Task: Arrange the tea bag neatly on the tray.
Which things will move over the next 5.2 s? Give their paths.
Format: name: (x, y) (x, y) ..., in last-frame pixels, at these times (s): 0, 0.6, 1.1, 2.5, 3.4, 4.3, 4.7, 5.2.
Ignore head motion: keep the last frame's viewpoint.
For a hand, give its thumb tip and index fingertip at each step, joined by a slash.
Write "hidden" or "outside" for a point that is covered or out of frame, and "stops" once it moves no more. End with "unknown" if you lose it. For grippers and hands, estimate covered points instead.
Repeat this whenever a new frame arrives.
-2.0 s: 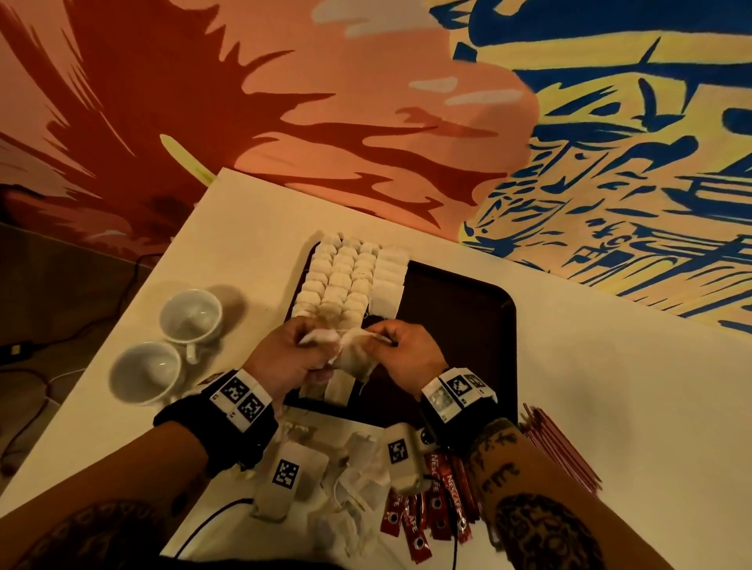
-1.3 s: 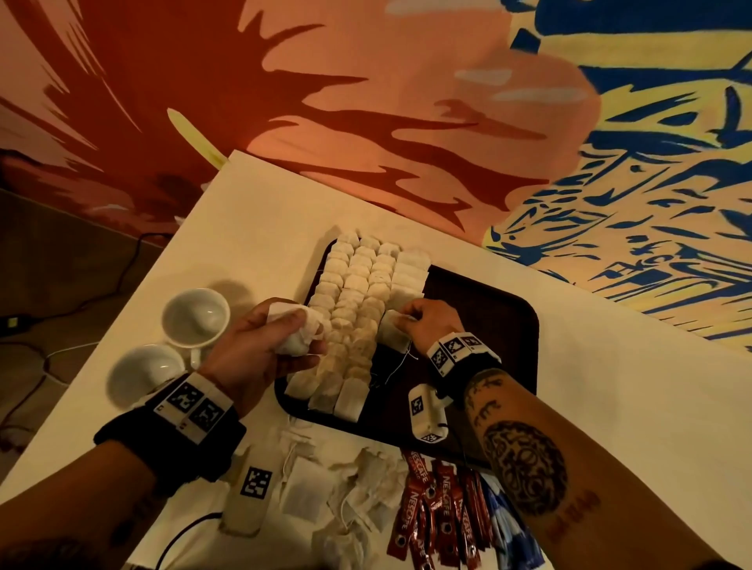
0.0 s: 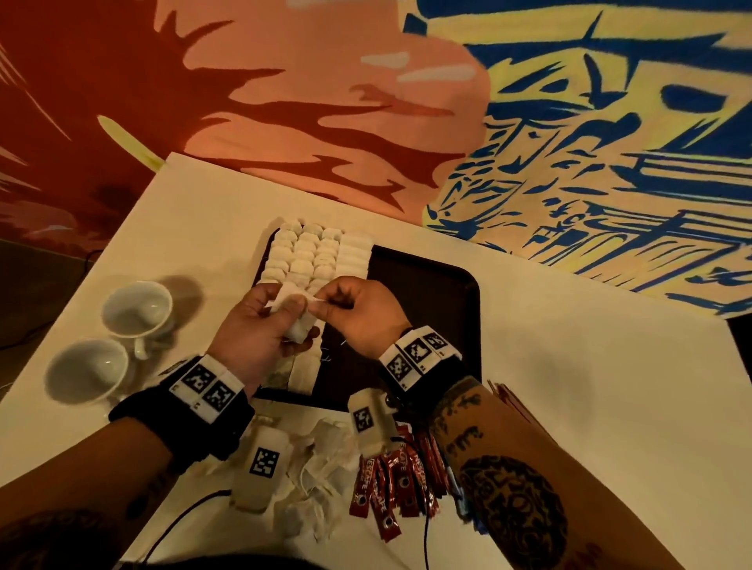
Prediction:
white tea bag: (296, 311) (353, 330) (346, 342) (346, 308) stops
white tea bag: hidden hidden hidden hidden hidden (238, 451) (263, 426) (238, 407)
left hand: (303, 298)/(304, 293) (285, 318)/(290, 316) (243, 348)/(236, 338) (206, 419)/(214, 392) (228, 458)/(243, 443) (260, 428)/(248, 420) (302, 402)/(293, 411) (232, 364)/(250, 372)
right hand: (310, 304)/(314, 305) (354, 317)/(357, 314) (344, 333)/(347, 328) (333, 393)/(339, 384) (295, 522)/(292, 451) (284, 427)/(303, 417) (283, 440)/(303, 410) (287, 436)/(298, 412)

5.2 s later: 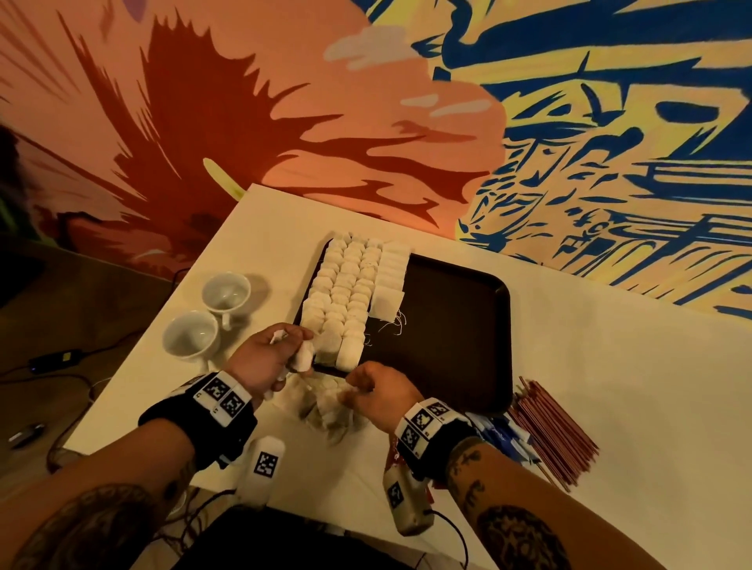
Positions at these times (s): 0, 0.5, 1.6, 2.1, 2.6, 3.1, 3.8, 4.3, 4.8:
white tea bag: (301, 356) (345, 360) (314, 341) (308, 340) (310, 346) stops
white tea bag: hidden hidden hidden hidden hidden (331, 317) (341, 323) (339, 325) (334, 351)
white tea bag: (278, 337) (313, 355) (285, 324) (266, 320) (262, 296) (319, 301) (310, 314) (285, 321) (281, 328)
left hand: (296, 328)/(309, 336) (339, 361)/(332, 365) (304, 322)/(293, 322) (284, 313)/(279, 325) (272, 283)/(287, 307) (312, 273)/(323, 289) (336, 313)/(333, 316) (304, 319)/(301, 321) (297, 324)/(290, 325)
right hand: (336, 392)/(344, 378) (348, 354)/(350, 354) (319, 335)/(321, 334) (312, 327)/(312, 329) (310, 318)/(321, 304) (327, 323)/(333, 320) (343, 313)/(350, 305) (343, 313)/(346, 309) (332, 338)/(335, 341)

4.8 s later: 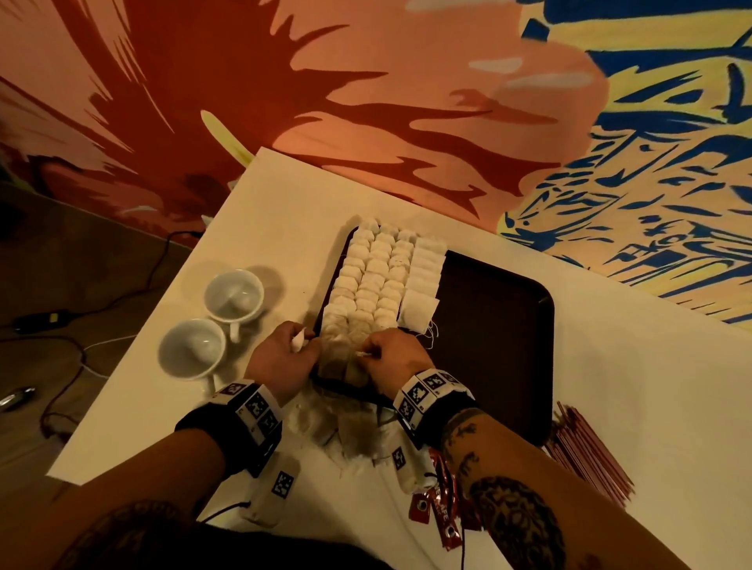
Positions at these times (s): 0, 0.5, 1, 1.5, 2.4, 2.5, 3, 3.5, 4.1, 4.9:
white tea bag: (298, 341) (329, 332) (375, 352) (414, 370) (417, 361) (412, 354) (413, 322) stops
left hand: (318, 337)/(310, 337) (335, 361)/(323, 299) (380, 357)/(379, 346) (368, 356)/(373, 354) (315, 338)/(313, 328) (314, 340)/(313, 329) (314, 340)/(313, 324) (305, 344)/(303, 338) (371, 463)/(336, 399) (304, 426)/(312, 392)
right hand: (358, 356)/(359, 356) (347, 321)/(355, 323) (382, 342)/(380, 343) (414, 355)/(416, 353) (418, 343)/(418, 345) (414, 338)/(415, 338) (412, 307)/(417, 307) (424, 327)/(428, 326) (418, 405)/(420, 386) (422, 402)/(413, 385)

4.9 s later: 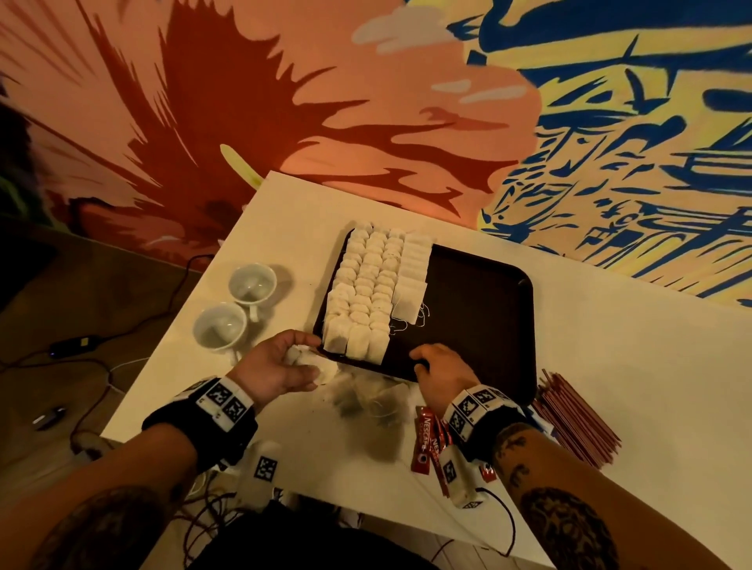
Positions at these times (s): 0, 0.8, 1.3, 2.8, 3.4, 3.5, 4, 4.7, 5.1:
white tea bag: (315, 368) (338, 384) (383, 352) (376, 350) stops
white tea bag: hidden hidden hidden (336, 308) (340, 314) (337, 319) (362, 323) (383, 321) (418, 339)
left hand: (314, 379)/(319, 351) (326, 380)/(326, 371) (316, 334)/(323, 332) (326, 303)/(342, 304) (340, 317)/(341, 305) (346, 332)/(347, 310) (353, 321)/(366, 314) (373, 327)/(372, 324) (321, 302)/(321, 297)
right hand: (415, 364)/(408, 353) (347, 373)/(346, 374) (383, 336)/(378, 338) (347, 302)/(351, 303) (349, 303)/(350, 308) (346, 307)/(348, 313) (377, 306)/(376, 316) (389, 315)/(388, 312) (411, 329)/(416, 329)

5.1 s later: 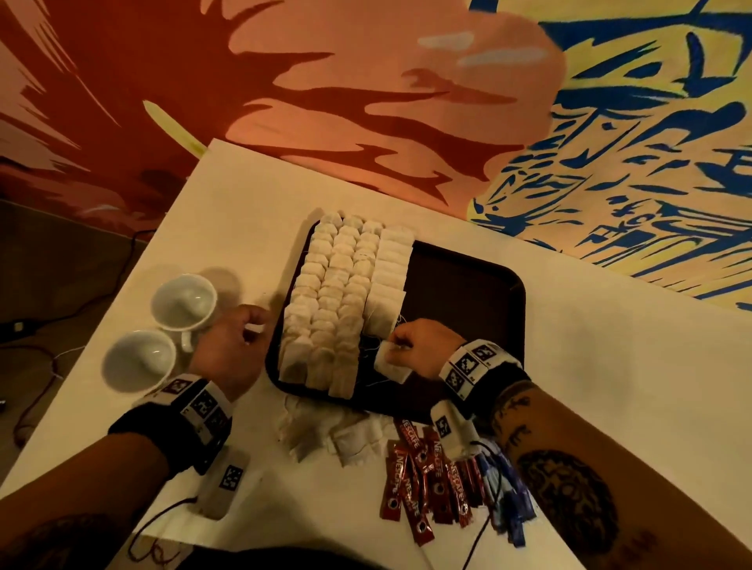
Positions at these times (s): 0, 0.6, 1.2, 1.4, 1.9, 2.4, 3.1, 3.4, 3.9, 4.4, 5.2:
white tea bag: (392, 362) (378, 330) (378, 327) (381, 329) (381, 329) (381, 329) (381, 329) (381, 329) (381, 329) (381, 329) hidden
white tea bag: hidden hidden hidden hidden hidden (304, 433) (311, 401) (344, 401) (359, 386) (389, 367) (375, 344)
white tea bag: hidden hidden hidden hidden hidden (240, 435) (264, 407) (291, 400) (298, 375) (304, 354) (306, 330)
white tea bag: hidden hidden hidden hidden hidden (230, 442) (254, 413) (272, 409) (283, 376) (292, 347) (298, 326)
left hand: (274, 326)/(273, 322) (271, 356)/(271, 330) (262, 373)/(257, 372) (284, 412)/(274, 401) (292, 433)/(290, 411) (247, 422)/(234, 422) (271, 377)/(290, 369) (295, 392)/(279, 384) (343, 395)/(340, 386) (308, 348)/(308, 334) (311, 317)/(299, 316)
right hand: (385, 353)/(391, 350) (372, 316)/(378, 312) (381, 332)/(390, 325) (370, 385)/(377, 383) (345, 435)/(347, 431) (308, 430)/(313, 424) (310, 406)/(317, 380) (343, 398)/(342, 387) (352, 383)/(349, 381) (386, 356)/(387, 355) (372, 332)/(378, 331)

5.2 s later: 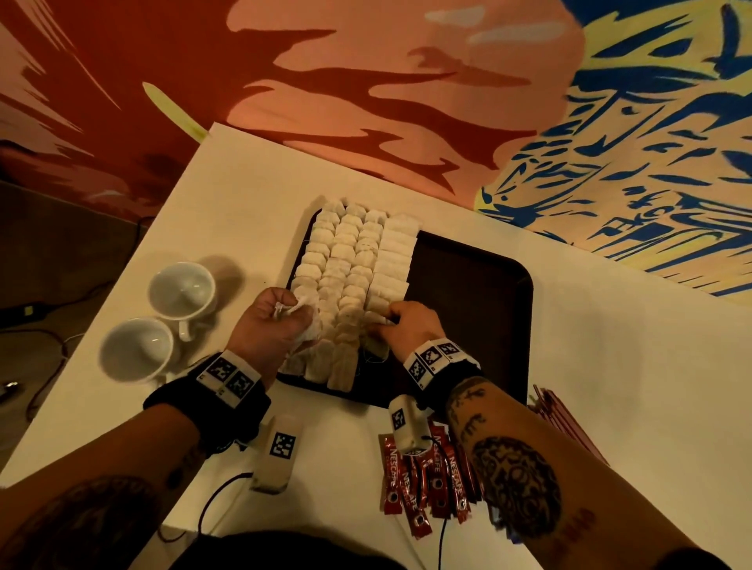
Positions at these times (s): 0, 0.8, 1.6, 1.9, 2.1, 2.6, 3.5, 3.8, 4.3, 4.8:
white tea bag: (304, 322) (304, 323) (338, 340) (377, 351) (393, 374) (377, 353) hidden hidden (376, 344) hidden
white tea bag: (296, 317) (293, 316) (304, 334) (284, 341) (265, 348) (278, 335) (332, 327) (350, 341) (375, 379) (373, 368)
left hand: (310, 308)/(298, 307) (313, 309)/(307, 306) (338, 355)/(331, 320) (305, 353)/(305, 333) (267, 342)/(275, 328) (285, 325)/(289, 321) (352, 340)/(343, 321) (346, 348)/(340, 342) (267, 334)/(262, 316) (265, 355)/(264, 333)
right hand: (373, 324)/(379, 323) (397, 302)/(405, 294) (345, 332)/(349, 336) (380, 340)/(382, 338) (393, 365)/(393, 359) (381, 344)/(379, 337) (343, 321)/(343, 322) (353, 337)/(349, 334) (373, 372)/(378, 371) (370, 360)/(375, 353)

